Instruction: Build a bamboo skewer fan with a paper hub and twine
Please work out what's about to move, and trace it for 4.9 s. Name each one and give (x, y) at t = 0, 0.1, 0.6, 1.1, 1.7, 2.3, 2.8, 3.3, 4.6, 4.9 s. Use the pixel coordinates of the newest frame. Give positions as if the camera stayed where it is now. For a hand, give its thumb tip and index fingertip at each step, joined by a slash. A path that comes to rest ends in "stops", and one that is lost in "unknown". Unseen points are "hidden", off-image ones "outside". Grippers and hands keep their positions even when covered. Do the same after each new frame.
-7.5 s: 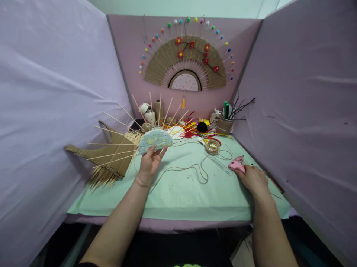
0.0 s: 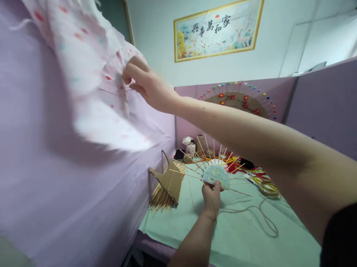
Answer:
bamboo skewer fan with pale blue paper hub: (216, 176) (215, 176) (215, 172) (217, 172) (222, 175) (226, 178) (227, 179) stops
pink hot glue gun: hidden hidden (342, 227) (349, 234) (283, 197) (257, 211) (254, 215) stops
length of jute twine: (254, 208) (253, 208) (253, 204) (258, 204) (252, 206) (234, 211) (230, 223) (232, 224) stops
white cloth with pink flower print: (92, 82) (81, 100) (134, 148) stops
left hand: (220, 178)/(217, 177) (220, 177)/(217, 177) (221, 175)/(217, 175) (223, 176)/(217, 173) (227, 180)/(223, 177) (230, 186)/(226, 180) (229, 183)/(225, 179) (228, 185)/(228, 179) stops
right hand: (130, 79)/(129, 77) (137, 92)/(132, 89) (300, 149)/(297, 146) (340, 240)/outside (284, 207)/(273, 205) (260, 222)/(248, 219) (259, 227)/(243, 214) (259, 229)/(241, 214) (257, 230)/(244, 222) (256, 230)/(242, 220)

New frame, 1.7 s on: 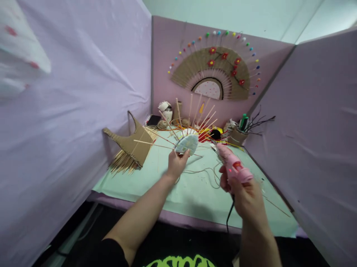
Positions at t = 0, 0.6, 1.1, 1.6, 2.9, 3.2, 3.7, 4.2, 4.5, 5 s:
pink hot glue gun: (233, 166) (207, 176) (203, 180) (202, 181) (203, 182) (202, 182) (201, 183) (201, 184) (206, 183) (257, 175)
length of jute twine: (205, 171) (190, 174) (184, 184) (184, 185) (186, 185) (185, 185) (186, 185) (186, 185) (186, 183) (204, 170)
right hand: (230, 173)/(222, 171) (207, 185)/(198, 181) (204, 189)/(195, 178) (203, 191)/(193, 178) (202, 191)/(194, 184) (201, 191)/(193, 182) (202, 192)/(196, 191) (201, 192)/(196, 191) (207, 192)/(204, 190) (256, 178)/(262, 179)

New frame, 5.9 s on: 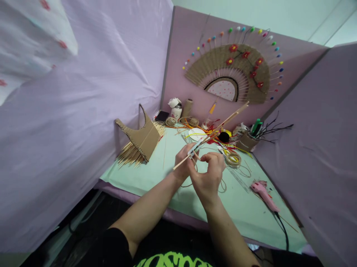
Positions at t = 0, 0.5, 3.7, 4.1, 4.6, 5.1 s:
right hand: (191, 158)/(201, 161) (196, 157)/(204, 160) (195, 157)/(194, 160) (195, 157)/(193, 158) (197, 157)/(195, 158) (196, 158)/(192, 158)

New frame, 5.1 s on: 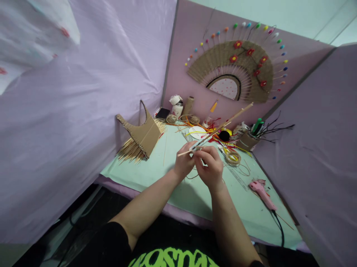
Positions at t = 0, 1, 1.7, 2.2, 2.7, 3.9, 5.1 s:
pink hot glue gun: (262, 193) (262, 193) (262, 193) (262, 193) (262, 193) (262, 193) (274, 172)
length of jute twine: (192, 177) (195, 180) (195, 179) (195, 180) (195, 181) (203, 168) (211, 170)
right hand: (197, 155)/(192, 155) (200, 150)/(199, 153) (201, 147)/(204, 149) (200, 149)/(202, 152) (199, 151)/(201, 154) (220, 165)/(216, 160) (270, 180)/(256, 171)

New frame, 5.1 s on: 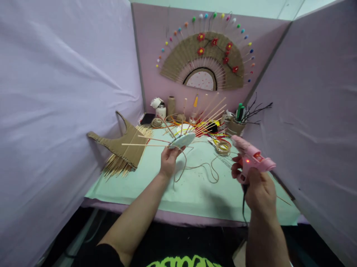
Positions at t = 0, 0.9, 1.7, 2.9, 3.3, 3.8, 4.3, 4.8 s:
pink hot glue gun: (252, 157) (209, 170) (209, 169) (207, 169) (205, 169) (205, 168) (207, 167) (233, 162)
length of jute twine: (195, 168) (185, 171) (187, 174) (187, 175) (187, 174) (187, 173) (187, 173) (199, 165)
left hand: (179, 147)/(178, 146) (180, 150)/(183, 145) (180, 151)/(185, 145) (181, 151)/(184, 142) (181, 151)/(184, 144) (181, 150)/(184, 145) (180, 150)/(184, 146) (171, 142)/(172, 139)
right hand: (250, 165)/(238, 159) (210, 180)/(201, 176) (209, 179)/(201, 178) (207, 179)/(197, 174) (206, 179)/(197, 176) (204, 178)/(195, 172) (206, 178)/(198, 176) (228, 170)/(218, 165)

